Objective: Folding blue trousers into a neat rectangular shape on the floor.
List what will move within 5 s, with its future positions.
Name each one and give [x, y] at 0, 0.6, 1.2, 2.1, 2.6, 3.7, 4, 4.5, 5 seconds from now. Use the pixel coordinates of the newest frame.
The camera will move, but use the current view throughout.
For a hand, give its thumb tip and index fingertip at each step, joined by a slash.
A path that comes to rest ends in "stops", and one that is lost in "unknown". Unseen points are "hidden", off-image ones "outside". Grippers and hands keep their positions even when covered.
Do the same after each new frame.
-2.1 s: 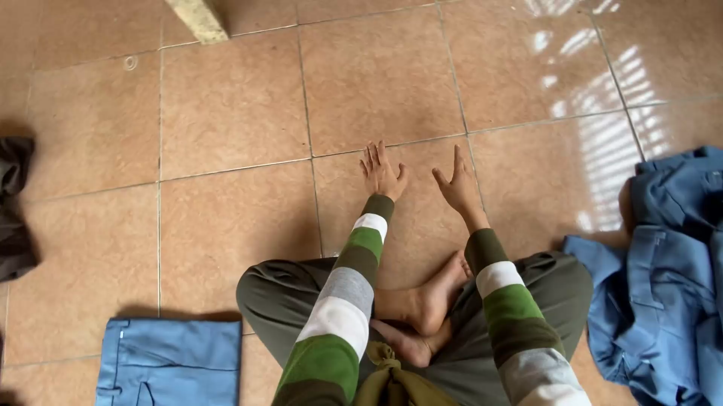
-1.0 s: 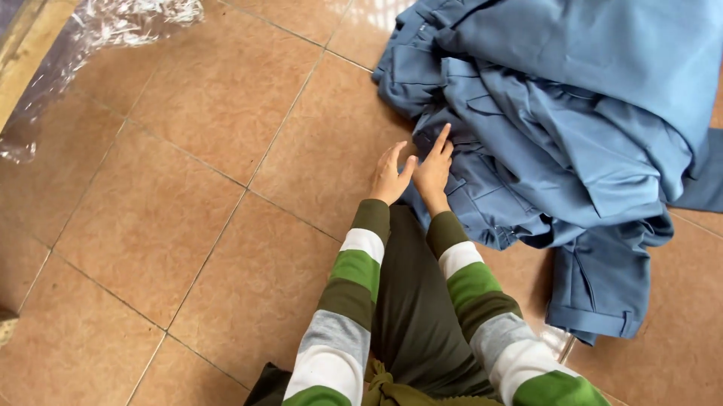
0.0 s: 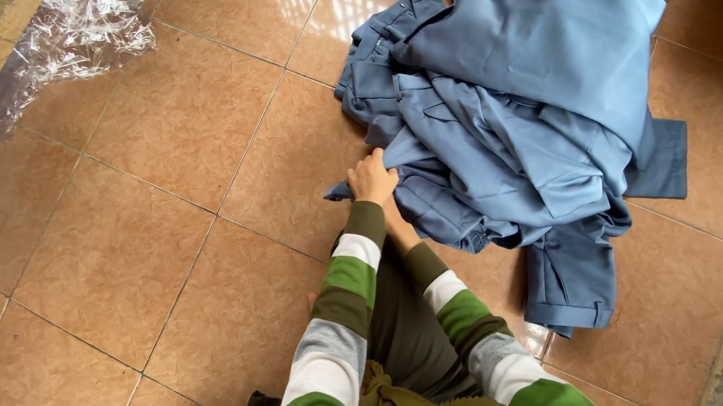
blue trousers: [424, 141] [383, 131] [368, 129] [312, 91] [175, 201] [215, 257] [219, 258] [218, 261] [182, 282]
left hand: [393, 171]/[382, 156] [319, 176]/[308, 156] [348, 155]/[328, 134] [337, 156]/[331, 161] [198, 249]/[160, 271] [281, 301]/[238, 310] [287, 313]/[249, 307] [254, 303]/[249, 299] [211, 301]/[192, 311]
right hand: [367, 188]/[371, 177] [429, 96]/[417, 115] [358, 149]/[370, 175] [242, 89]/[247, 64] [167, 187]/[171, 159] [281, 306]/[251, 280] [276, 302]/[254, 282] [263, 290]/[264, 279] [191, 264]/[209, 263]

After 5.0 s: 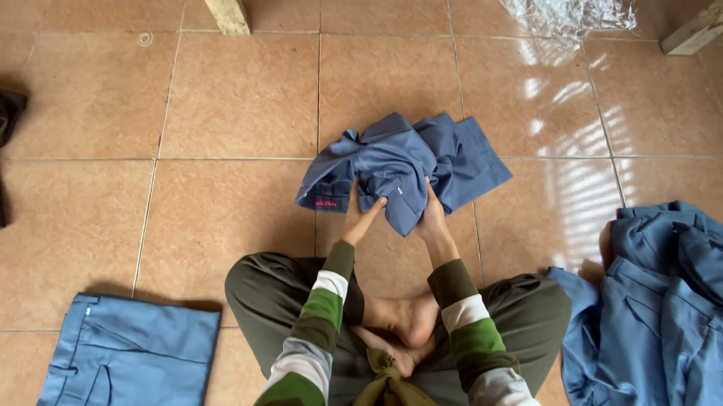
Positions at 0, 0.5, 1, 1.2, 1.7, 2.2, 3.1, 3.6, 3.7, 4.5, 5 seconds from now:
blue trousers: [401, 167] [396, 174] [393, 182] [393, 180] [398, 187] [432, 172] [399, 190] [393, 185] [387, 181] [393, 180] [376, 173]
left hand: [388, 196]/[356, 177] [385, 199]/[355, 173] [365, 194]/[352, 179] [379, 198]/[375, 195] [356, 210]/[334, 208] [356, 207]/[332, 199] [306, 166]/[310, 146] [377, 162]/[377, 154] [378, 166]/[377, 163] [382, 166]/[368, 133] [347, 134]/[335, 119]
right hand: [426, 170]/[412, 177] [441, 181]/[449, 162] [449, 187]/[450, 188] [450, 193]/[451, 186] [441, 181]/[450, 188] [511, 159]/[493, 143] [463, 153]/[474, 156] [389, 161]/[391, 135] [393, 164]/[397, 133] [385, 172]/[397, 166] [414, 181]/[409, 164]

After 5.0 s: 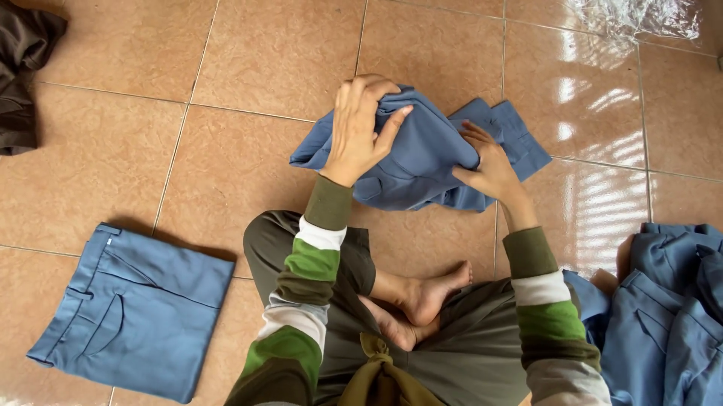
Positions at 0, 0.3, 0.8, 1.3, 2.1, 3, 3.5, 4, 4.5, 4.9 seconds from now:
blue trousers: [424, 152] [407, 153] [403, 166] [404, 159] [456, 119] [451, 164] [416, 154] [380, 140] [369, 138] [360, 142]
left hand: [409, 106]/[401, 88] [353, 73]/[328, 61] [300, 60]/[271, 49] [326, 65]/[301, 50] [319, 29]/[298, 10] [374, 181]/[364, 155] [363, 186]/[339, 158] [387, 192]/[369, 169] [358, 181]/[335, 163] [361, 196]/[349, 172]
right hand: [456, 167]/[454, 149] [457, 190]/[462, 176] [448, 223]/[475, 206] [453, 221]/[437, 199] [621, 132]/[619, 121] [467, 227]/[467, 226] [432, 224]/[431, 216] [393, 213]/[388, 206] [459, 185]/[471, 179] [441, 183]/[452, 163]

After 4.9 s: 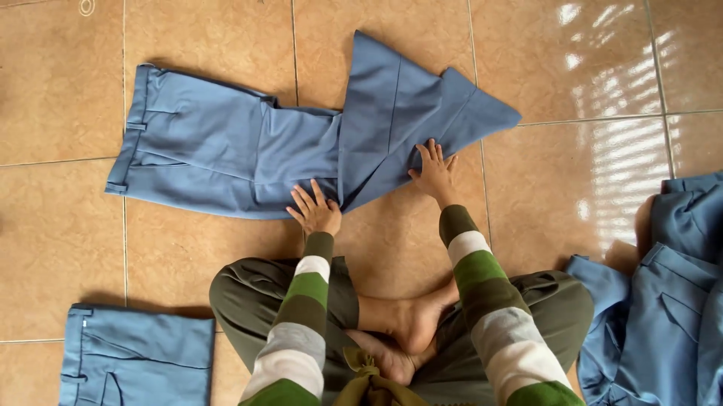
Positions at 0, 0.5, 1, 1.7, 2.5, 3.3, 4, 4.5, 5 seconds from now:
blue trousers: [311, 147] [309, 153] [301, 156] [297, 160] [307, 165] [301, 168] stops
left hand: [329, 202]/[310, 180] [349, 200]/[320, 189] [352, 202]/[321, 190] [351, 205]/[320, 191] [358, 207]/[322, 191] stops
right hand: [410, 172]/[418, 145] [408, 171]/[410, 135] [434, 170]/[445, 154] [419, 199]/[439, 171] [401, 174]/[408, 157] [444, 201]/[469, 198] [467, 175]/[464, 163] [515, 198]/[522, 212] [519, 209]/[530, 212]

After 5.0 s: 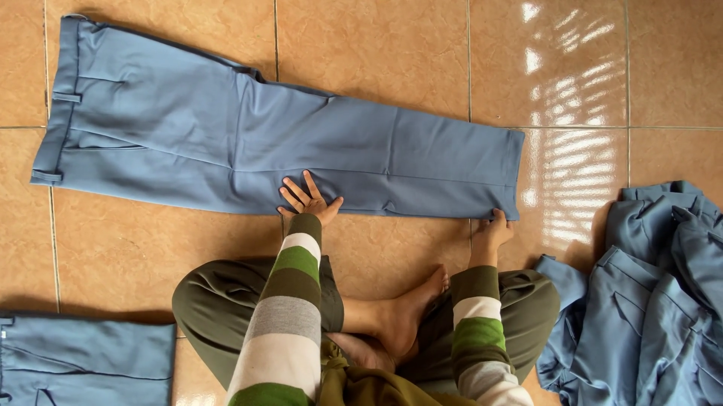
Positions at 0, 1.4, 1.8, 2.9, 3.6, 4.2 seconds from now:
blue trousers: [280, 144] [304, 151] [305, 153] [304, 151] [291, 149] [268, 148]
left hand: [338, 196]/[302, 171] [380, 178]/[365, 147] [376, 183]/[361, 152] [369, 180]/[360, 154] [370, 181]/[361, 154] [370, 185]/[359, 154]
right hand: [498, 205]/[507, 208] [401, 182]/[421, 160] [400, 181]/[421, 157] [388, 172]/[394, 147] [472, 167]/[488, 157] [401, 177]/[418, 158]

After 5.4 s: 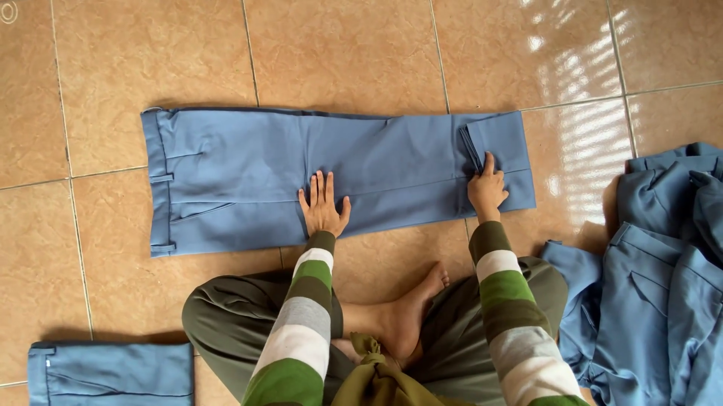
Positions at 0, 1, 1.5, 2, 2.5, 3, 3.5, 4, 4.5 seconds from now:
blue trousers: [333, 175] [297, 175] [297, 179] [297, 178] [300, 177] [301, 178] [301, 177] [300, 175] [274, 177]
left hand: [346, 198]/[330, 172] [327, 202]/[315, 181] [335, 199]/[332, 176] [339, 199]/[334, 177] stops
right hand: [479, 172]/[488, 154] [325, 183]/[339, 162] [357, 192]/[361, 166] [433, 164]/[456, 146] [354, 183]/[353, 158] [427, 145]/[452, 128] [400, 166]/[412, 146] [438, 171]/[449, 173] [355, 183]/[367, 157]

